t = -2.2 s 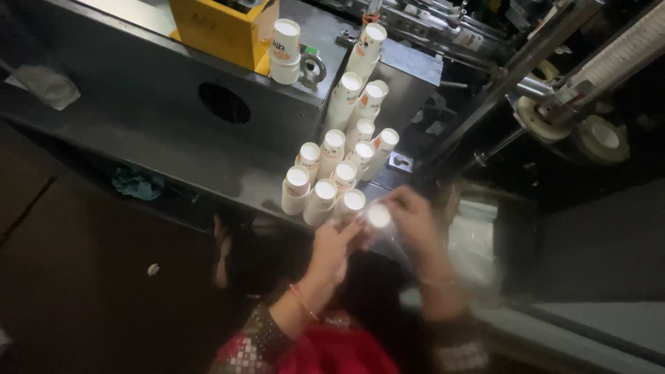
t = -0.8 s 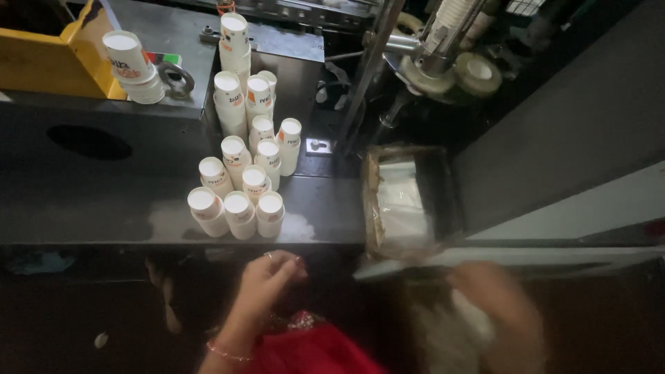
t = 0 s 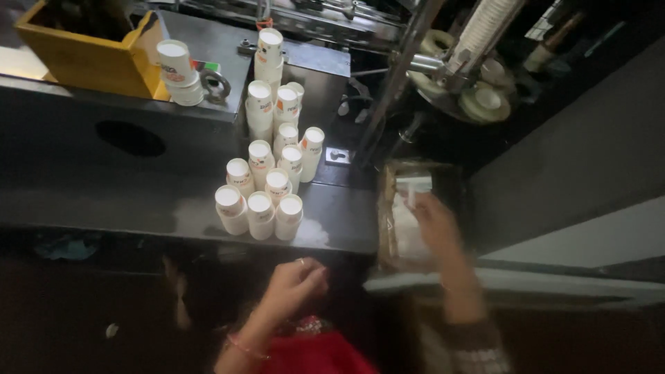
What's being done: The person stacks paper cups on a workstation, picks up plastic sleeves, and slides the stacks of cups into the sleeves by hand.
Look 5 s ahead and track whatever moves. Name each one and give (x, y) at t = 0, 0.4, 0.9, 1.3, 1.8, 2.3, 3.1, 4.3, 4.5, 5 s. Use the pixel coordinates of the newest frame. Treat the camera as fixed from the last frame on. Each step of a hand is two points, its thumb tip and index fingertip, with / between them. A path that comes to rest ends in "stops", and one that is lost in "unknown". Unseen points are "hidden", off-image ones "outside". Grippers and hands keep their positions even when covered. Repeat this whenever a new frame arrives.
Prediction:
stack of white paper cups: (311, 154) (311, 154) (308, 151) (319, 208) (306, 226) (306, 226) (326, 232) (434, 307) hidden hidden
clear plastic sleeve: (412, 193) (355, 266) (338, 318) (325, 315) (343, 299) (346, 308) (343, 200) (434, 302) hidden hidden
left hand: (322, 271)/(323, 276) (337, 258)/(341, 253) (338, 291)/(330, 288) (320, 293)/(314, 295) (322, 276)/(329, 261) (316, 280)/(316, 289) (302, 243)/(304, 240) (337, 273)/(340, 270) stops
right hand: (415, 212)/(412, 204) (360, 268)/(354, 269) (314, 149)/(318, 139) (318, 212)/(326, 192) (327, 290)/(318, 259) (324, 280)/(331, 281) (325, 222)/(326, 211) (442, 294)/(445, 289) (457, 277)/(459, 278) (414, 220)/(416, 214)

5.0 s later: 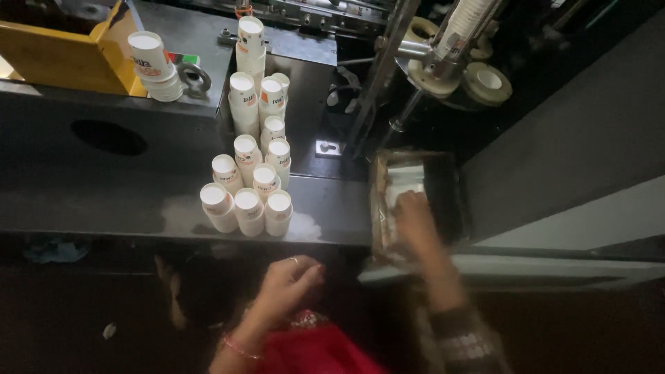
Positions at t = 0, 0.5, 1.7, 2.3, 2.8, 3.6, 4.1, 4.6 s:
stack of white paper cups: (279, 161) (279, 161) (279, 161) (286, 228) (276, 232) (276, 232) (276, 232) (294, 227)
clear plastic sleeve: (400, 199) (344, 248) (323, 291) (319, 305) (304, 306) (294, 295) (316, 314) (327, 206)
left hand: (317, 270)/(320, 271) (319, 256)/(320, 242) (310, 276)/(307, 278) (305, 297)/(320, 286) (287, 272)/(292, 255) (280, 264)/(287, 259) (317, 290)/(315, 289) (286, 228)/(286, 224)
right hand: (396, 211)/(398, 205) (358, 257)/(352, 243) (288, 178)/(289, 168) (295, 229)/(303, 213) (302, 269)/(301, 267) (307, 260)/(310, 271) (307, 273)/(309, 266) (311, 203)/(309, 201)

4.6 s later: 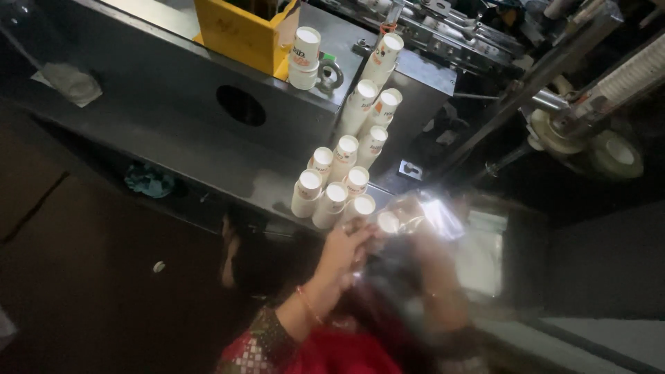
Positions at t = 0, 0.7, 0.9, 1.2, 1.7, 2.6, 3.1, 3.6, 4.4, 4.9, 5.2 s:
stack of white paper cups: (382, 229) (373, 323) (376, 318) (382, 320) hidden hidden hidden hidden hidden hidden hidden
stack of white paper cups: (371, 148) (371, 148) (371, 148) (371, 148) (371, 148) (363, 160) (377, 226) stops
clear plastic sleeve: (416, 220) (371, 312) (381, 310) (386, 315) hidden hidden hidden hidden hidden hidden hidden
clear plastic sleeve: hidden hidden hidden hidden hidden hidden hidden (350, 282) (354, 299) (411, 268) (383, 315)
left hand: (371, 226)/(371, 222) (368, 250)/(373, 245) (389, 304)/(394, 276) (393, 291)/(397, 281) (352, 238)/(358, 233) (352, 220)/(352, 215) (360, 226)/(360, 217) (361, 234)/(361, 220) (343, 255)/(347, 256) (362, 260)/(365, 252) (369, 283)/(366, 285)
right hand: (400, 212)/(396, 209) (368, 282)/(368, 272) (445, 257)/(422, 250) (409, 316)/(409, 301) (462, 279)/(461, 275) (362, 166)/(369, 152) (374, 231)/(391, 221) (358, 287)/(358, 278) (391, 302)/(387, 291) (388, 282)/(385, 279) (371, 287)/(382, 287)

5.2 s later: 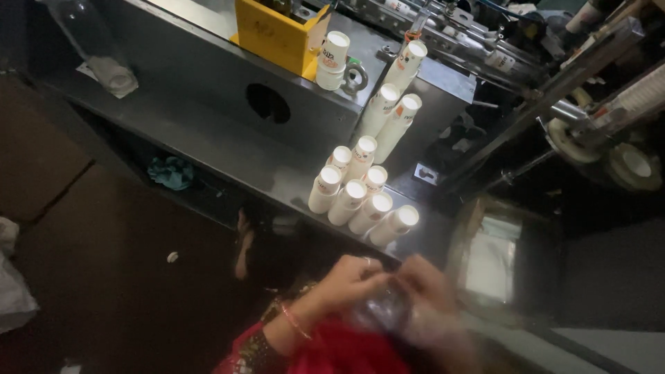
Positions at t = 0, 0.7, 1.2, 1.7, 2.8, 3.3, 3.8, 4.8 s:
stack of white paper cups: (395, 225) (399, 224) (366, 295) (410, 329) hidden hidden hidden hidden
stack of white paper cups: (371, 213) (371, 213) (371, 213) (371, 213) (394, 188) stops
long stack of white paper cups: hidden hidden outside outside outside outside outside (429, 218)
clear plastic sleeve: (400, 312) (465, 226) (365, 295) (413, 317) hidden hidden hidden hidden
left hand: (387, 279)/(384, 282) (385, 230)/(389, 227) (377, 247)/(377, 240) (411, 313)/(420, 302) (383, 221)/(384, 214) (387, 220)/(386, 218) (386, 212)/(381, 218) (371, 251)/(362, 235)
right hand: (390, 284)/(400, 284) (421, 207)/(421, 207) (392, 243)/(392, 242) (449, 262)/(448, 261) outside outside outside (469, 222)/(470, 197)

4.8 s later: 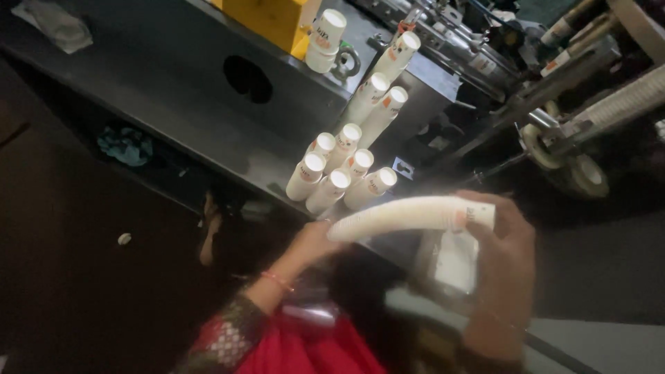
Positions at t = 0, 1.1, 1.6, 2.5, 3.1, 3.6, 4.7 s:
long stack of white paper cups: (410, 215) (391, 194) (386, 189) (379, 222) stops
left hand: (351, 245)/(341, 227) (348, 218)/(339, 221) (350, 212)/(348, 223) (357, 230)/(347, 232) (366, 237)/(359, 239) (366, 253)/(357, 251) (373, 252)/(378, 249)
right hand: (458, 223)/(459, 198) (368, 208)/(373, 188) (363, 204)/(373, 186) (366, 241)/(377, 228) (384, 230)/(396, 210) (402, 231)/(412, 220) (380, 269)/(380, 272)

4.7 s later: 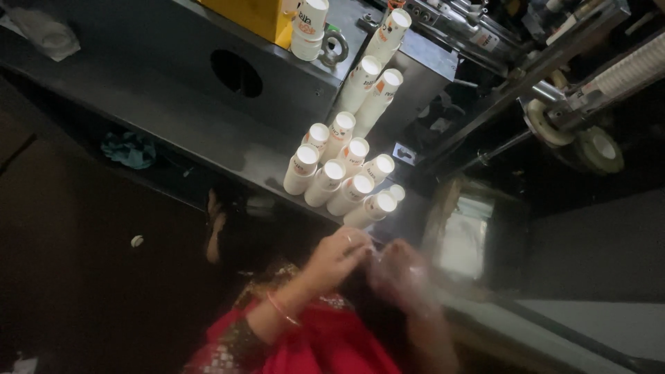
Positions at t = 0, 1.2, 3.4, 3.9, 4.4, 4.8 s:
long stack of white paper cups: (370, 210) (345, 266) hidden hidden hidden hidden
clear plastic sleeve: (397, 275) (342, 276) hidden hidden hidden hidden
clear plastic sleeve: hidden hidden (464, 229) (463, 274) outside (471, 283)
left hand: (365, 250)/(371, 246) (340, 233)/(339, 230) unknown
right hand: (376, 266)/(376, 269) (364, 229)/(364, 224) (443, 244)/(442, 236) (469, 270)/(467, 264) (529, 289)/(529, 280) (483, 272)/(481, 258)

